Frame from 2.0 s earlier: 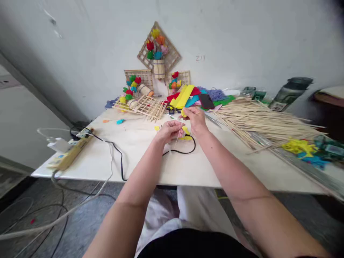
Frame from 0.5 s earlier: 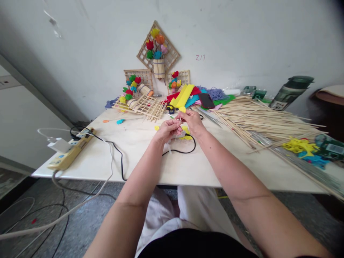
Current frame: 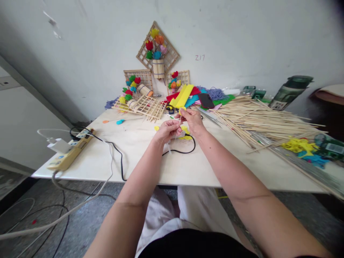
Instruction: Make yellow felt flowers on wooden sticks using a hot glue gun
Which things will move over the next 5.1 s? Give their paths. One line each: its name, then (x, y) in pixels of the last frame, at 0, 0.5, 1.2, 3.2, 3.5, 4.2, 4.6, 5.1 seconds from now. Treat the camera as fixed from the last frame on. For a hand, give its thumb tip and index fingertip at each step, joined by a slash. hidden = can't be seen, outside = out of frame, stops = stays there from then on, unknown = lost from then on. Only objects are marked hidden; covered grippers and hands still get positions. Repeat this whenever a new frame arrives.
yellow felt flower on a stick: (182, 111) (182, 113) (182, 113) hidden hidden (150, 125) stops
yellow felt flower head: hidden hidden hidden (194, 128) (194, 128) (194, 128) (194, 129) (191, 122)
right hand: (180, 107)/(178, 116) (181, 107)/(179, 114) (181, 107)/(181, 114) (206, 107)/(204, 110) (204, 107)/(204, 111) unknown

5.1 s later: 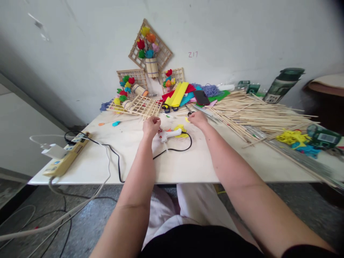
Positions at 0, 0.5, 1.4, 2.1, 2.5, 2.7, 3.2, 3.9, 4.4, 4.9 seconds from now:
yellow felt flower head: (187, 120) (172, 120) (171, 120) (171, 121) (171, 121) (171, 121) (165, 115) (164, 115) (164, 113) (167, 113)
left hand: (159, 122)/(160, 121) (171, 121)/(171, 122) (171, 122)/(170, 122) (173, 121)/(171, 124) (174, 121)/(171, 124) (173, 121)/(171, 124) (167, 114)/(165, 118) (165, 114)/(164, 118) (166, 114)/(164, 116) (169, 114)/(166, 117)
right hand: (189, 120)/(188, 120) (174, 120)/(174, 121) (173, 123)/(173, 123) (202, 113)/(200, 114) (213, 117)/(213, 117) (214, 118)/(213, 117) (213, 117)/(213, 116) (216, 112)/(216, 111) (192, 112)/(194, 115) (187, 116)/(190, 119)

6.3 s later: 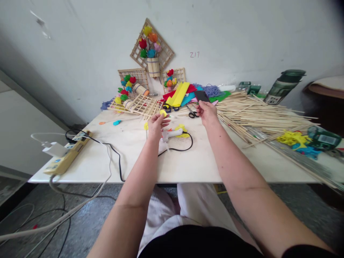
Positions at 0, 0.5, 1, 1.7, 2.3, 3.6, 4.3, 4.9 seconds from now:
yellow felt flower head: (163, 113) (179, 121) (179, 121) (179, 122) (172, 116) (168, 114) (164, 114) (164, 114)
thin wooden stick: (196, 104) (183, 115) hidden hidden (177, 119) (174, 123) (174, 128) (174, 128)
left hand: (166, 113)/(164, 117) (180, 123)/(178, 124) (179, 122)/(177, 124) (180, 123)/(177, 125) (174, 117)/(171, 120) (169, 115)/(167, 118) (165, 116)/(163, 117) (165, 115)/(164, 117)
right hand: (197, 100)/(200, 103) (177, 112)/(182, 114) (176, 111)/(181, 112) (176, 113)/(179, 113) (173, 115)/(176, 118) (170, 122)/(175, 123) (171, 131)/(176, 131) (173, 132)/(176, 132)

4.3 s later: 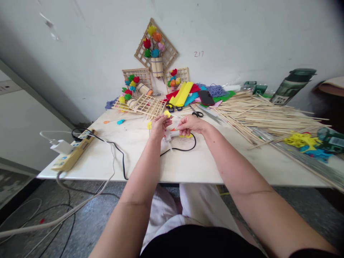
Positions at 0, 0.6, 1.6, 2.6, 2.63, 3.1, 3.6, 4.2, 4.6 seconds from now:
yellow felt flower head: (167, 114) (168, 114) (173, 116) (181, 123) (181, 123) (181, 119) (173, 112) (152, 108) (138, 112)
thin wooden stick: (177, 128) (177, 127) (180, 122) (182, 134) (182, 135) (182, 137) (176, 134) hidden hidden
white hot glue gun: (172, 134) (172, 134) (172, 134) (172, 134) (172, 134) (172, 134) (172, 134) (172, 133) (179, 123)
left hand: (168, 115)/(167, 117) (168, 115)/(168, 117) (174, 117)/(172, 119) (181, 121)/(179, 124) (181, 121)/(179, 124) (183, 121)/(181, 124) (174, 117)/(172, 120) (155, 111)/(153, 113) (143, 113)/(141, 115)
right hand: (175, 130)/(179, 130) (176, 132)/(179, 131) (175, 115)/(179, 122) (177, 117)/(180, 119) (177, 117)/(180, 119) (179, 115)/(181, 117) (181, 114)/(179, 116) (176, 137)/(172, 130) (185, 126)/(183, 124)

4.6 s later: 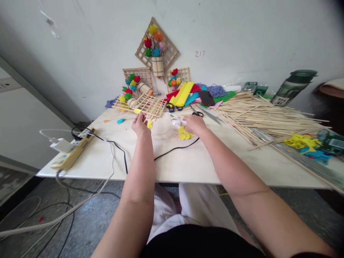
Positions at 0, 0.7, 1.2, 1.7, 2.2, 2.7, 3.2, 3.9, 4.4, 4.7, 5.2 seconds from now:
yellow felt flower head: (138, 111) (164, 111) (168, 113) (167, 113) (168, 113) (169, 114) (170, 114) (170, 114) (168, 113) (167, 113) (166, 112)
white hot glue gun: (179, 123) (185, 106) stops
left hand: (143, 112)/(142, 115) (167, 115)/(165, 117) (170, 117)/(168, 119) (170, 117)/(168, 119) (170, 117)/(168, 119) (171, 118)/(170, 119) (171, 118)/(170, 120) (171, 118)/(170, 119) (170, 117)/(169, 119) stops
right hand: (185, 126)/(183, 123) (179, 113)/(183, 118) (179, 112)/(183, 116) (180, 113)/(185, 116) (179, 114)/(186, 117) (179, 114)/(187, 118) (180, 114)/(186, 117) (180, 114)/(187, 117) (179, 115)/(188, 118) stops

